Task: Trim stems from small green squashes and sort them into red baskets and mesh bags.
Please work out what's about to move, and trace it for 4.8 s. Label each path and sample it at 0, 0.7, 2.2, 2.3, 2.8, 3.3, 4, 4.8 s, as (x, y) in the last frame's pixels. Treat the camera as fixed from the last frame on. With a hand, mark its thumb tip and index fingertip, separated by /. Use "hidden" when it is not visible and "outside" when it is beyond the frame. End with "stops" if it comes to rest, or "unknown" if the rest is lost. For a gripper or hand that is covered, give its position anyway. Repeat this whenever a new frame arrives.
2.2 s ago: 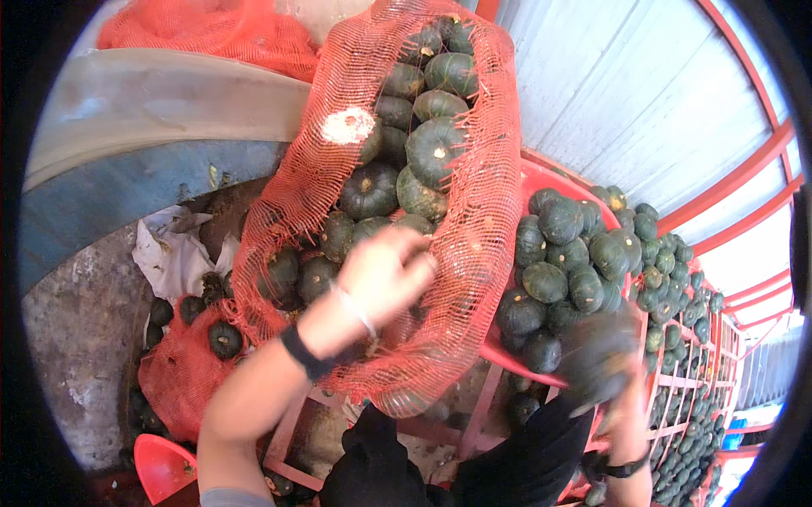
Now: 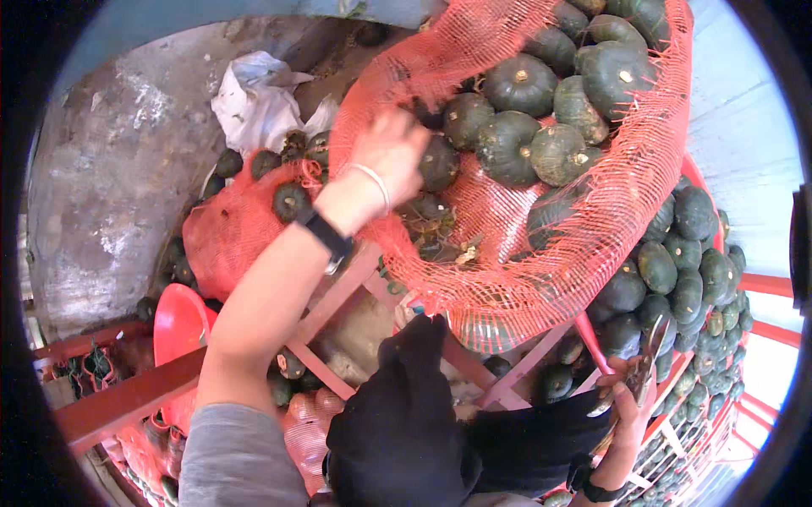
metal pruning shears: (644, 361) (598, 359) (676, 371) (714, 393) (707, 360) (686, 360) (685, 405) (767, 220)
green squash with rough stem: hidden (384, 192) (632, 357) (685, 365) hidden hidden hidden hidden
ribbed green squash: (510, 148) (510, 148) (510, 148) (504, 140) (494, 154) (418, 183) (653, 380) (746, 208)
mottled light green squash: (558, 155) (558, 155) (558, 155) (558, 155) (558, 155) (558, 155) (558, 155) (469, 177)
left hand: (408, 175)/(424, 134) (323, 163)/(394, 145) (478, 154)/(472, 117) (483, 146)/(468, 105) (486, 148)/(469, 116) (370, 130)/(440, 131) (437, 178)/(434, 128) (435, 128)/(476, 127)
right hand: (622, 383)/(635, 356) (570, 373)/(595, 335) (635, 380)/(675, 351) (685, 381)/(715, 372) (691, 352)/(715, 354) (663, 356)/(691, 334) (676, 410)/(677, 373) (747, 224)/(776, 210)

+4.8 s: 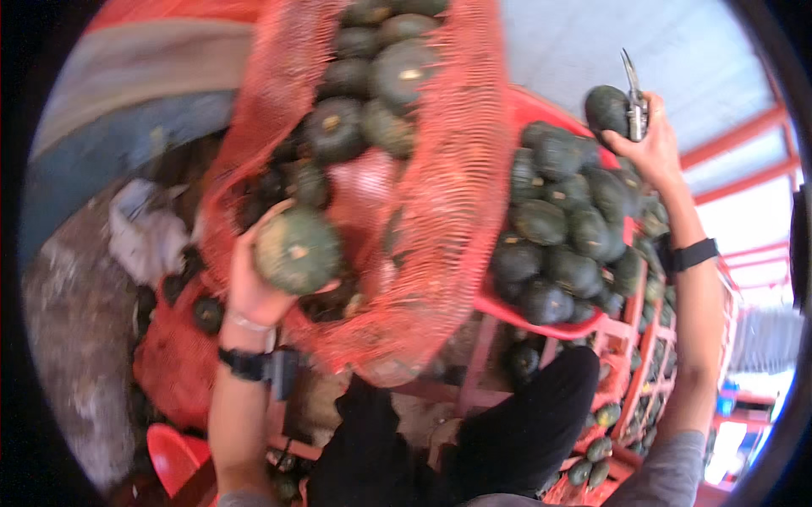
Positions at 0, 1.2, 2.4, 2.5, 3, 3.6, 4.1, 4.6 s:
metal pruning shears: (636, 112) (410, 311) (570, 203) (571, 226) (543, 280) (583, 293) (543, 284) (562, 281)
ribbed green squash: (609, 114) (527, 114) stops
mottled light green squash: (298, 250) (343, 311) (559, 196) (556, 195) (563, 196) stops
green squash with orange patch: (308, 184) (308, 184) (307, 179) (300, 177) (332, 245) (543, 291) (510, 295) (507, 287)
blotchy olive green squash: hidden (331, 281) (331, 281) (331, 281) (325, 280) (319, 279) (233, 278) hidden
left hand: (256, 220)/(293, 198) (362, 340)/(337, 261) (323, 195)/(284, 168) (307, 190)/(277, 173) (318, 260)/(332, 200) (321, 272)/(304, 249) (235, 284)/(217, 249) (147, 427)/(139, 427)
right hand: (613, 129)/(642, 96) (456, 325)/(423, 284) (578, 228)/(579, 174) (573, 246)/(573, 190) (514, 324)/(529, 249) (547, 308)/(587, 265) (527, 305)/(551, 263) (543, 299)/(562, 257)

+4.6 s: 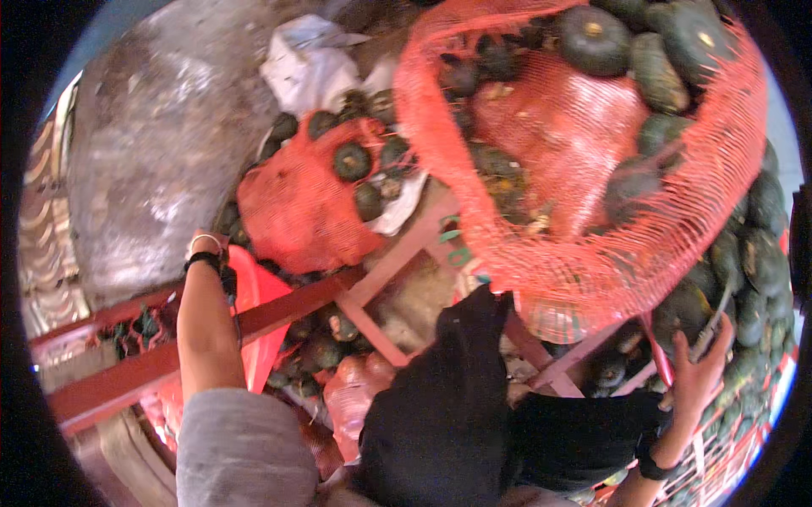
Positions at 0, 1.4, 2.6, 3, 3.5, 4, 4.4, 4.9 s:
metal pruning shears: (708, 330) (711, 355) (654, 292) (697, 378) (688, 405) (711, 398) (585, 254) (637, 269)
dark green squash: hidden (476, 100) (580, 291) (652, 365) (688, 376) stops
green squash with tan spot: hidden hidden (467, 79) (434, 99) (450, 108) (510, 147) (527, 202) (522, 202)
left hand: (224, 242)/(215, 240) (472, 96)/(469, 73) (556, 247)/(594, 206) (416, 108)/(442, 63) (451, 120)/(446, 86) (473, 83)/(551, 104) (495, 119)/(558, 141) (495, 125)/(548, 134)
right hand: (685, 332)/(721, 307) (691, 349)/(731, 326) (593, 319)/(638, 261) (656, 387)/(692, 359) (690, 386)/(703, 391) (698, 389)/(726, 369) (618, 289)/(631, 237) (593, 305)/(625, 253)

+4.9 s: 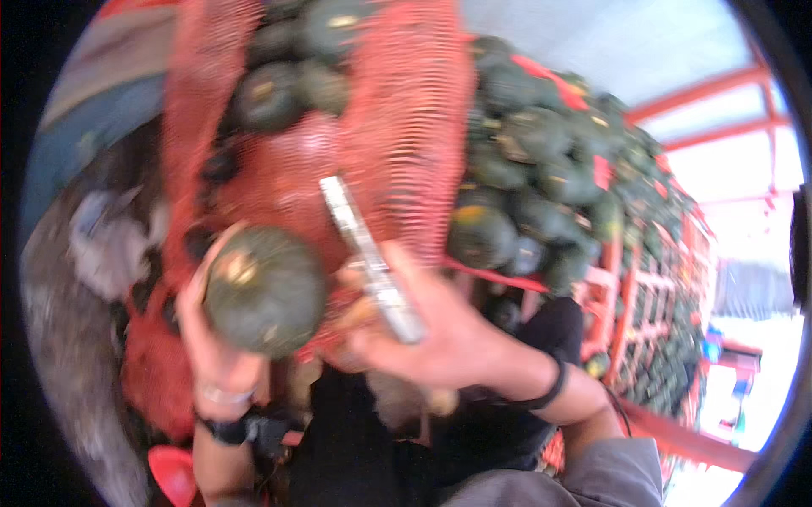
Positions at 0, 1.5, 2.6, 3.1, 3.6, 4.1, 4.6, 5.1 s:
metal pruning shears: (378, 273) (618, 241) (617, 242) (623, 247) (387, 245) (380, 275) (637, 190) (634, 194)
green squash with tan spot: (264, 292) (581, 223) stops
dark green squash: (192, 251) (192, 251) (192, 251) (202, 250) (237, 257) (277, 270) (587, 185) (593, 174)
small green squash: hidden hidden (190, 201) (190, 201) (190, 201) (190, 201) (187, 207) (204, 188)
left hand: (194, 264)/(246, 226) (261, 275)/(257, 234) (194, 211)/(190, 198) (217, 251)/(192, 223) (236, 271)/(246, 204) (297, 279)/(283, 217) (202, 210)/(190, 178) (198, 178)/(201, 180)
right hand: (358, 331)/(359, 269) (601, 238)/(626, 224) (598, 244)/(623, 227) (607, 243)/(634, 224) (434, 267)/(403, 215) (388, 304)/(377, 254) (599, 201)/(632, 167) (613, 205)/(636, 167)

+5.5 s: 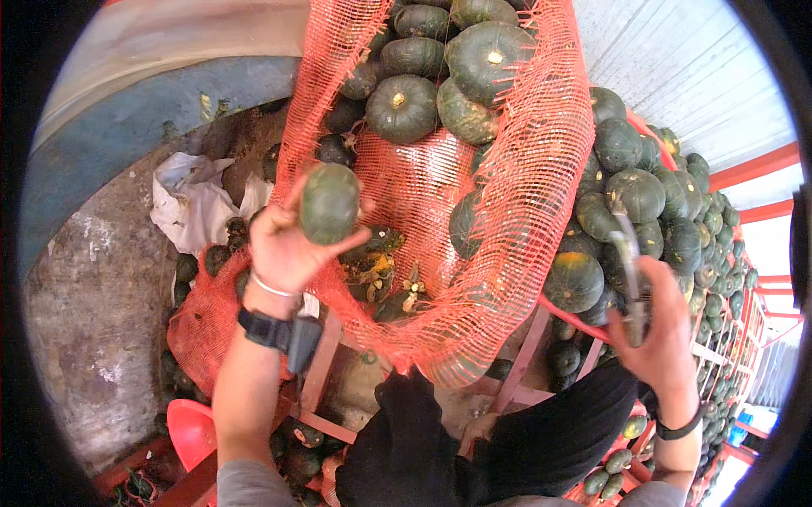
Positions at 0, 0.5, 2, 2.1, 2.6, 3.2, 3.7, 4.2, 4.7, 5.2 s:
metal pruning shears: (631, 279) (465, 286) (678, 134) (684, 133) (531, 226) (532, 207) (695, 105) (644, 101) (664, 89) (479, 273)
small green squash: (330, 203) (405, 266) (654, 157) (657, 157) (663, 162) stops
small dark green squash: (335, 152) (335, 152) (341, 188) (352, 183) (383, 196) (436, 236) (691, 115) (644, 117) stops
small dark green squash: (343, 114) (343, 114) (343, 114) (343, 114) (343, 114) (343, 114) (338, 154) (333, 161) (360, 206) (411, 272)
left hand: (302, 206)/(334, 163) (369, 211)/(427, 227) (338, 165)/(328, 156) (348, 162)/(339, 154) (348, 175)/(386, 159) (390, 231)/(436, 186) (337, 165)/(334, 127) (349, 151)/(337, 131) (349, 216)/(361, 172) (437, 305)/(428, 227)
right hand: (623, 311)/(642, 259) (503, 300)/(489, 252) (670, 154)/(681, 119) (674, 156)/(685, 120) (560, 255)/(557, 208) (487, 273)/(509, 218) (682, 127)/(701, 99) (651, 118)/(652, 95) (669, 110)/(666, 82) (535, 290)/(513, 252)

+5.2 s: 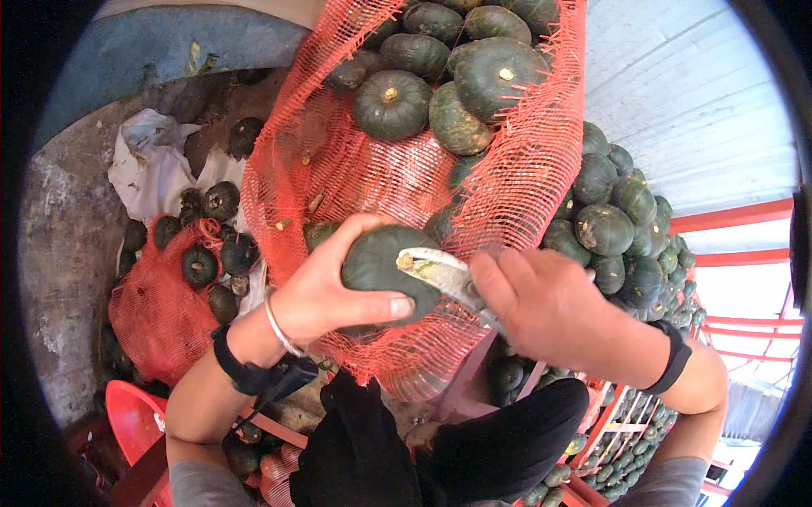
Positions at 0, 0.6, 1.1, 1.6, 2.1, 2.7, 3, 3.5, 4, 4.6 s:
metal pruning shears: (454, 281) (607, 262) (630, 171) (670, 201) (668, 262) (717, 310) (680, 334) (626, 317) (713, 286) (617, 304)
small dark green squash: (391, 273) (571, 294) hidden hidden hidden hidden hidden hidden hidden hidden
flat dark green squash: (447, 228) (425, 229) (412, 229) (386, 212) (344, 233) (727, 222) hidden hidden hidden hidden
large grey-green squash: (501, 80) (501, 80) (501, 80) (501, 80) (501, 80) (478, 64) (447, 81) (372, 169) (718, 212) hidden
round dark green squash: (392, 104) (392, 104) (392, 104) (392, 104) (392, 104) (392, 104) (392, 104) (392, 104) (401, 98) (381, 158)
left hand: (413, 309)/(407, 228) (407, 245)/(408, 207) (435, 252)/(435, 193) (388, 202)/(379, 182) (308, 199)/(356, 185) (472, 78)/(456, 36) (432, 59)/(440, 57) (332, 137)/(411, 134) (426, 146)/(421, 92) (367, 165)/(364, 132)
right hand: (507, 303)/(493, 264) (574, 307)/(596, 253) (639, 189)/(648, 167) (665, 212)/(678, 188) (636, 289)/(651, 240) (747, 291)/(733, 288) (679, 342)/(675, 319) (600, 356)/(611, 309) (739, 255)/(716, 247) (585, 343)/(604, 285)

